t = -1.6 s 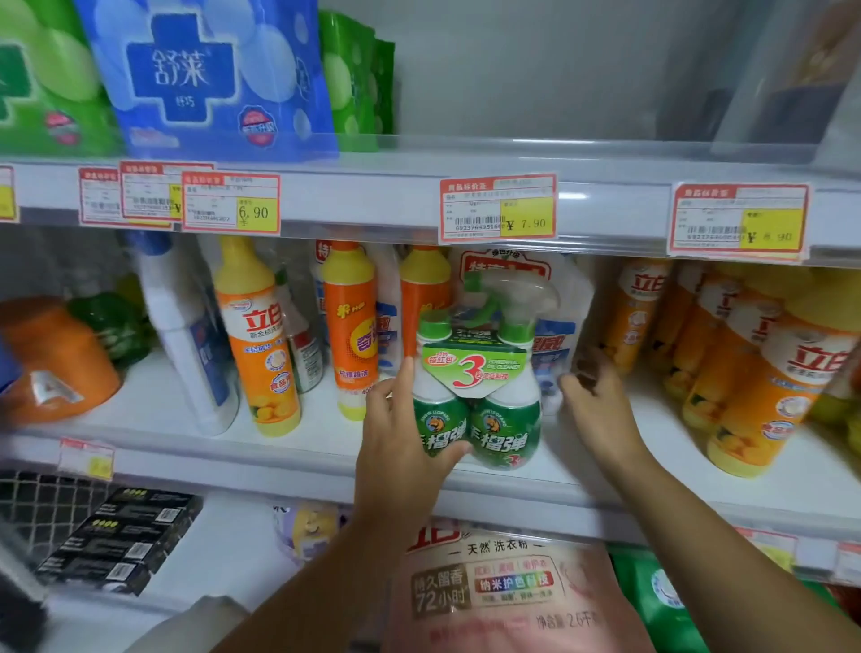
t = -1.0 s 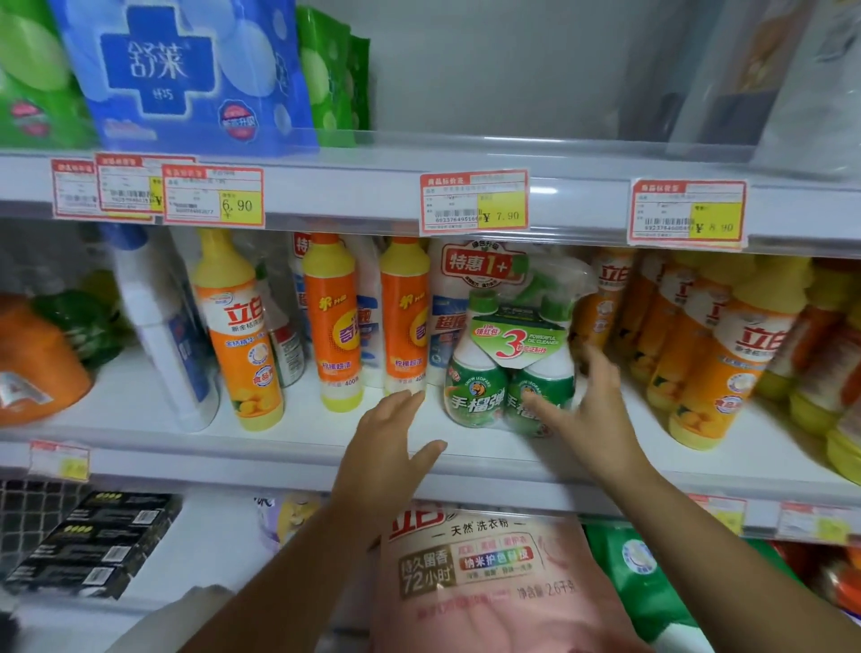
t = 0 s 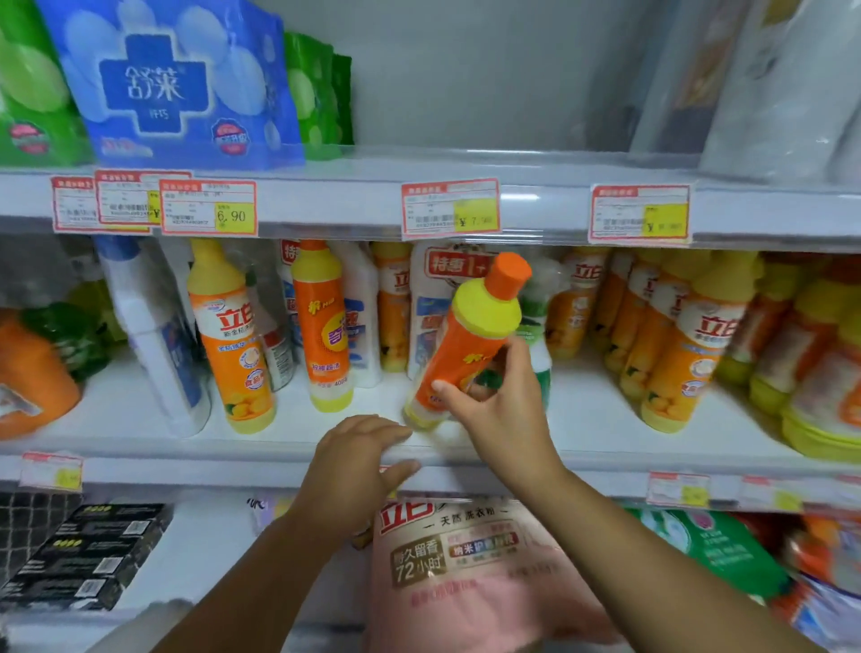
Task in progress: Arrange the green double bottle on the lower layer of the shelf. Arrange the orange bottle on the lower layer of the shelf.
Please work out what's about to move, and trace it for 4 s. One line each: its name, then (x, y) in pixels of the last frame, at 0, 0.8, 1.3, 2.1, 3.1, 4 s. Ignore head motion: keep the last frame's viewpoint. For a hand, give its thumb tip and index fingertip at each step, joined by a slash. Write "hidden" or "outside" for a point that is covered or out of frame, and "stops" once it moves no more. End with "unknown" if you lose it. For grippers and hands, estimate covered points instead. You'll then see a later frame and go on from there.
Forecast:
orange bottle with red cap: (467, 343) (831, 362) (765, 348) (753, 341) (763, 302) (763, 302)
orange bottle with red cap: (323, 323) (323, 323) (323, 323) (323, 323) (323, 323) (374, 340)
left hand: (422, 460)/(413, 428) (569, 465)/(560, 434) (562, 458)/(558, 434) (560, 459)/(559, 432) (472, 454)/(470, 427) (382, 455)/(384, 425)
right hand: (434, 384)/(474, 333) (769, 385)/(836, 353) (725, 370)/(777, 340) (710, 392)/(751, 356) (574, 371)/(579, 342) (348, 382)/(377, 340)

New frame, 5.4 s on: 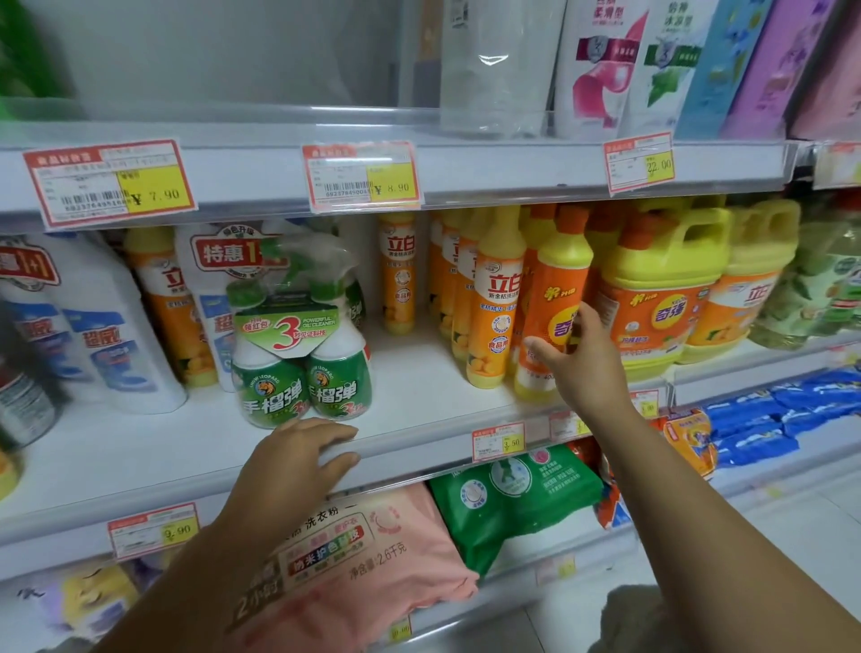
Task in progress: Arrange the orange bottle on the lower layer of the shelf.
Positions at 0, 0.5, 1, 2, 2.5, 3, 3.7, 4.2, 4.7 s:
orange bottle with yellow cap: outside outside outside (17, 374) (389, 318) (411, 309) (416, 297) (417, 280) (416, 279)
left hand: (357, 444)/(358, 415) (337, 450)/(336, 420) (204, 486)/(207, 453) (31, 541)/(57, 503) (241, 475)/(240, 448) (265, 468)/(263, 439) (265, 463)/(265, 427) stops
right hand: (523, 336)/(552, 306) (528, 337)/(590, 305) (296, 386)/(308, 351) (2, 428)/(28, 362) (366, 362)/(388, 315) (391, 327)/(423, 293) (394, 347)/(430, 301) (399, 321)/(431, 288) (396, 321)/(428, 299)

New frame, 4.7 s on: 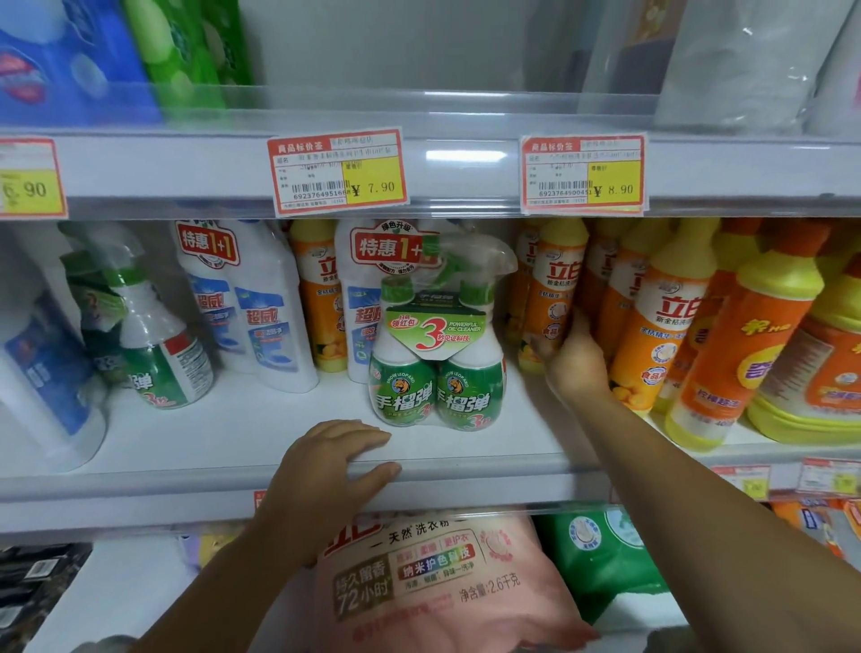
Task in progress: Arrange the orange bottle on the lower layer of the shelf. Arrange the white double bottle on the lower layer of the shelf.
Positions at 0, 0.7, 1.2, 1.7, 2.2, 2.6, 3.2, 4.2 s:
orange bottle with yellow cap: (321, 294) (321, 294) (321, 294) (321, 294) (317, 280) (331, 279) (310, 334) (585, 328)
white double bottle pack: (245, 302) (245, 302) (243, 299) (202, 301) stops
left hand: (400, 463)/(395, 423) (259, 456)/(263, 420) (221, 450)/(229, 414) (209, 456)/(222, 422) (212, 463)/(217, 429) (211, 464)/(222, 431) (236, 470)/(244, 437) (374, 451)/(368, 419)
right hand: (528, 333)/(562, 312) (292, 345)/(300, 308) (269, 337)/(301, 314) (263, 328)/(281, 315) (286, 306)/(341, 278) (305, 314)/(348, 282) (273, 395)/(321, 357) (529, 377)/(578, 347)

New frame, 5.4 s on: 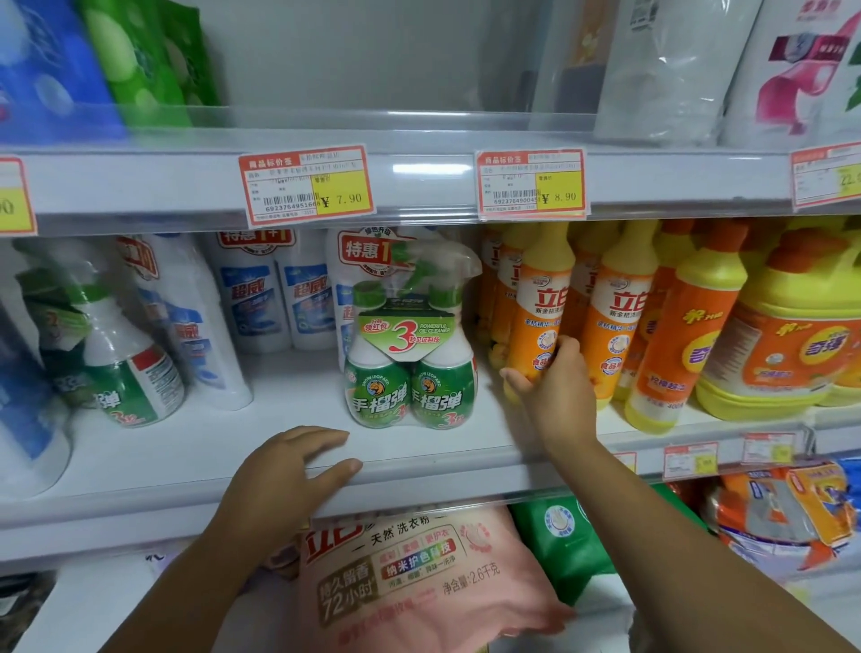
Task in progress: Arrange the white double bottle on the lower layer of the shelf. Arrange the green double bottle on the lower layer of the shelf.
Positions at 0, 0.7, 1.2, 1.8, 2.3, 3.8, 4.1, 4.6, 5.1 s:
green double spray bottle pack: (410, 343) (403, 344) (274, 371) (242, 372) (246, 370) (409, 308) (355, 287) stops
white double bottle pack: (369, 280) (369, 280) (369, 280) (343, 303) (289, 292) (276, 302) stops
green double spray bottle pack: (97, 339) (97, 339) (97, 339) (97, 339) (97, 339) (97, 339) (97, 339) (103, 336) (129, 350)
left hand: (357, 458)/(351, 430) (383, 400)/(348, 332) (271, 429)/(231, 368) (237, 431)/(195, 363) (242, 428)/(199, 360) (287, 430)/(289, 399) (221, 448)/(224, 415) (99, 486)/(99, 448) (105, 487)/(99, 440)
right hand: (502, 368)/(546, 347) (441, 407)/(458, 348) (399, 355)/(424, 326) (380, 354)/(389, 321) (349, 351)/(352, 330) (428, 348)/(450, 302) (354, 359)/(367, 320) (102, 397)/(129, 332) (124, 421)/(155, 349)

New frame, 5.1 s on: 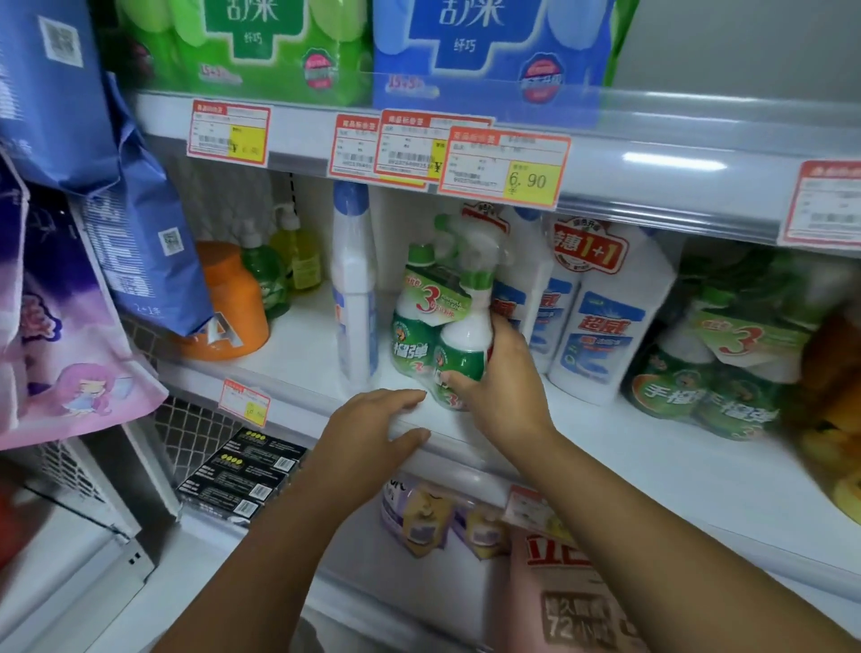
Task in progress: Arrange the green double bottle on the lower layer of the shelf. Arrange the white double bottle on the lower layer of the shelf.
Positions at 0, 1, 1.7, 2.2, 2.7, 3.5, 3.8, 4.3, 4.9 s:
white double bottle pack: (514, 267) (514, 267) (514, 267) (514, 267) (514, 267) (516, 309) (559, 321) (563, 313) (564, 312)
green double spray bottle pack: (445, 310) (740, 390) (752, 398) stops
left hand: (427, 425)/(424, 382) (692, 452)/(672, 382) (551, 392)/(532, 346) (514, 367)/(483, 316) (516, 368)/(483, 316) (458, 377)/(435, 333) (514, 364)/(499, 321) (524, 348)/(514, 305) (528, 341)/(511, 309)
right hand: (441, 373)/(475, 317) (796, 475)/(838, 411) (630, 417)/(638, 359) (575, 375)/(611, 321) (568, 368)/(602, 307) (524, 354)/(537, 326) (586, 381)/(610, 336) (577, 380)/(608, 335) (588, 382)/(616, 340)

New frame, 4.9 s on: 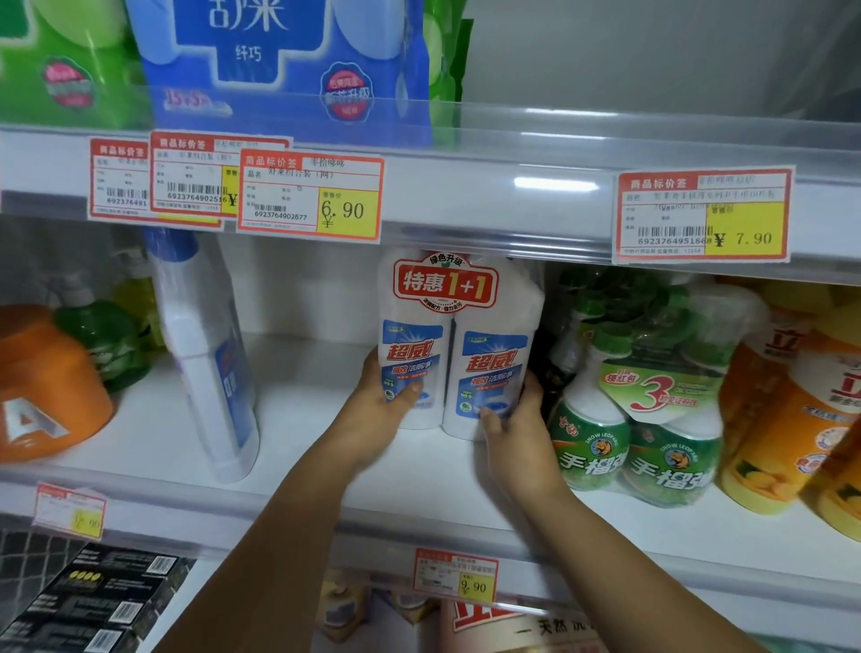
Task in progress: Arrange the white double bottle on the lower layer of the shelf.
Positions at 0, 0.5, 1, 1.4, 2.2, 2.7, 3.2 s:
white double bottle pack: (206, 355) (206, 355) (206, 355) (222, 345) (449, 387) (457, 376) (452, 375)
left hand: (421, 376)/(401, 343) (385, 390)/(375, 351) (180, 465)/(192, 457) (159, 461)/(166, 443) (412, 443)/(389, 382) (421, 425)/(392, 367) (418, 430)/(392, 371)
right hand: (488, 410)/(509, 361) (464, 439)/(495, 381) (243, 440)/(283, 374) (209, 421)/(242, 387) (486, 479)/(510, 404) (485, 451)/(509, 391) (485, 448)/(516, 390)

